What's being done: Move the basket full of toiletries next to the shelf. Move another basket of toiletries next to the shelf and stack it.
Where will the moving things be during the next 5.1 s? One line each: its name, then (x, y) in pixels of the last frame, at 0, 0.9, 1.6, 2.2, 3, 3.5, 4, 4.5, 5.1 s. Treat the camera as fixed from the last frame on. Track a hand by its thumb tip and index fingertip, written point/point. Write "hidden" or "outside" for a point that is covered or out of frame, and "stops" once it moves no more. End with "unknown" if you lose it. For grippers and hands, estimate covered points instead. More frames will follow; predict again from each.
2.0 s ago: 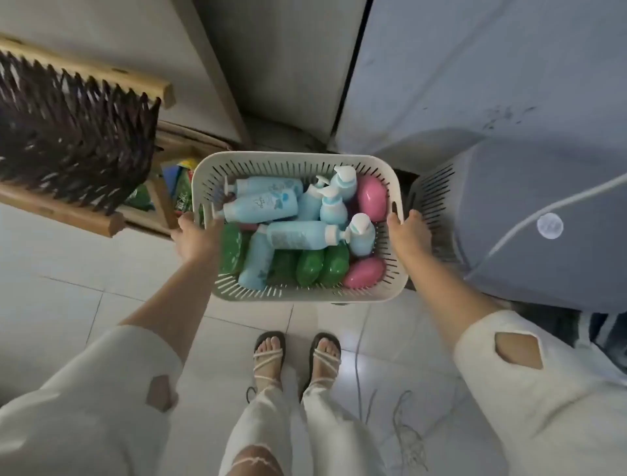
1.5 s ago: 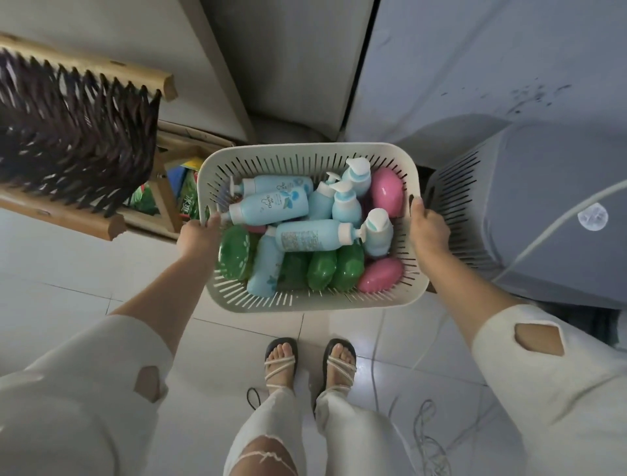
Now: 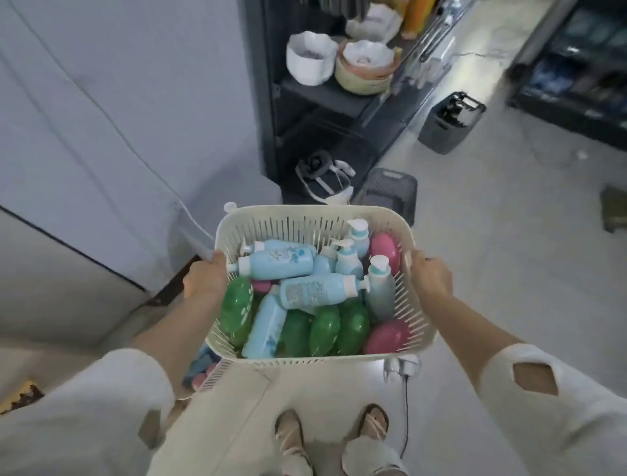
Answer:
white slotted basket of pump bottles: (318, 285) outside outside outside outside outside outside outside outside
left hand: (216, 249)/(209, 269) outside outside outside outside outside outside outside outside
right hand: (417, 249)/(413, 269) outside outside unknown

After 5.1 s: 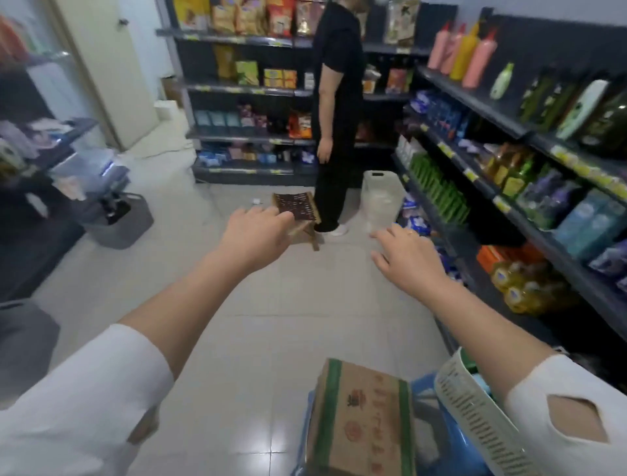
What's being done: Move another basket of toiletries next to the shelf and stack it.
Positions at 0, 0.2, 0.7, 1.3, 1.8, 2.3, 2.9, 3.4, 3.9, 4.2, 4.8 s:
left hand: (294, 231)/(290, 219) (148, 263)/(143, 242) outside unknown
right hand: (374, 247)/(372, 229) (248, 255)/(245, 237) outside outside unknown

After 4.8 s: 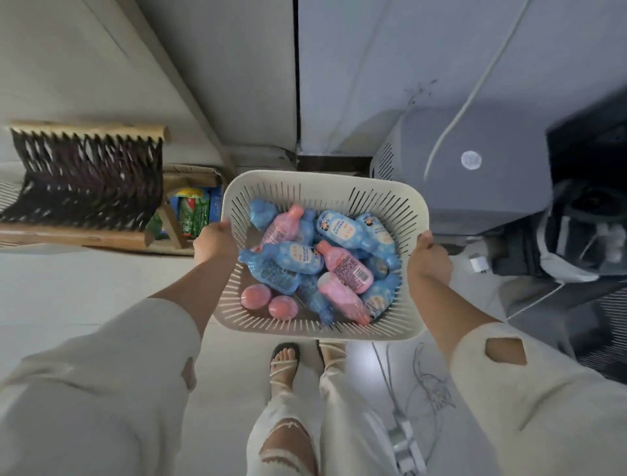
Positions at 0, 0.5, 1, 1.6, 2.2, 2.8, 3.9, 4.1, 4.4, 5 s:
white slotted basket of small blue and pink bottles: (321, 255) (375, 290) outside outside outside outside hidden hidden hidden outside
left hand: (221, 216)/(225, 232) (289, 201)/(277, 216) (581, 389)/(521, 362) outside outside outside unknown
right hand: (432, 229)/(426, 250) (554, 357)/(516, 360) outside outside unknown

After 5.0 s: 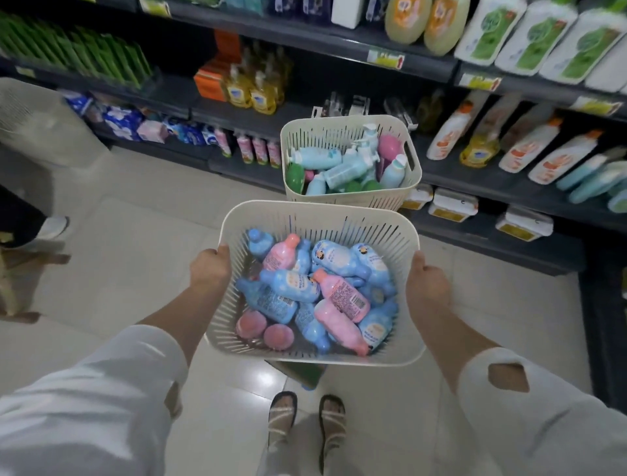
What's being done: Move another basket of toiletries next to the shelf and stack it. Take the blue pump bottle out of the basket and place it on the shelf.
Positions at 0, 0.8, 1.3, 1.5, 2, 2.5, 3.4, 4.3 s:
light blue pump bottle: hidden hidden hidden hidden hidden hidden (386, 116) (368, 155)
left hand: (220, 241)/(221, 263) (242, 251)/(231, 256) (312, 212)/(313, 198) (369, 164)/(367, 154) (487, 84)/(478, 66) (412, 33)/(404, 21) (358, 110)/(349, 109) (364, 171)/(358, 152)
right hand: (422, 250)/(413, 276) (398, 264)/(398, 280) (402, 228)/(407, 210) (452, 191)/(452, 171) (573, 91)/(559, 70) (462, 42)/(450, 29) (391, 98)/(380, 97) (378, 136)/(369, 129)

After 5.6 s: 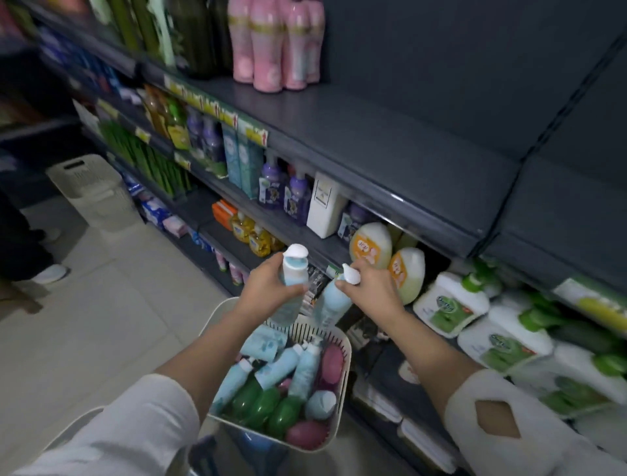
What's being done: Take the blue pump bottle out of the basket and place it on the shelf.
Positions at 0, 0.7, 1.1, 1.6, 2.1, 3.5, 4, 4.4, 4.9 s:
light blue pump bottle: (291, 287) (487, 214) (613, 132) (600, 143) (605, 150) (615, 142) (614, 139) (611, 137) (626, 129)
light blue pump bottle: (334, 299) (548, 248) outside outside outside outside outside outside outside
left hand: (308, 284)/(296, 262) (538, 182)/(507, 135) outside outside (607, 159)/(620, 121) (617, 164)/(597, 135) (616, 161)/(586, 137) (598, 172)/(569, 142) (548, 143)/(540, 139)
right hand: (335, 279)/(349, 270) (604, 176)/(618, 176) outside outside outside outside outside outside (578, 164)/(588, 168)

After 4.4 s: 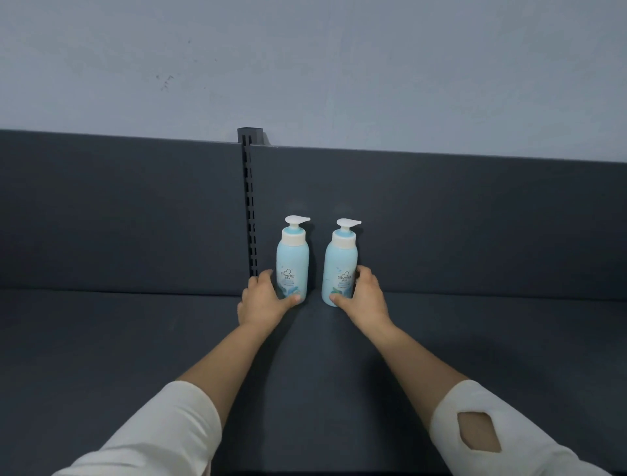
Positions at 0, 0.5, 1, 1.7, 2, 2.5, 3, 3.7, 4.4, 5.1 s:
light blue pump bottle: outside outside outside outside outside outside outside outside (102, 371) (292, 289)
light blue pump bottle: outside outside outside outside outside outside outside outside (206, 351) (341, 289)
left hand: (299, 294)/(272, 272) (227, 315)/(222, 308) outside outside outside outside outside outside (138, 387)/(81, 321) (304, 299)/(279, 267)
right hand: (331, 296)/(353, 271) (258, 328)/(273, 320) outside outside outside outside outside outside (163, 400)/(231, 337) (325, 303)/(356, 288)

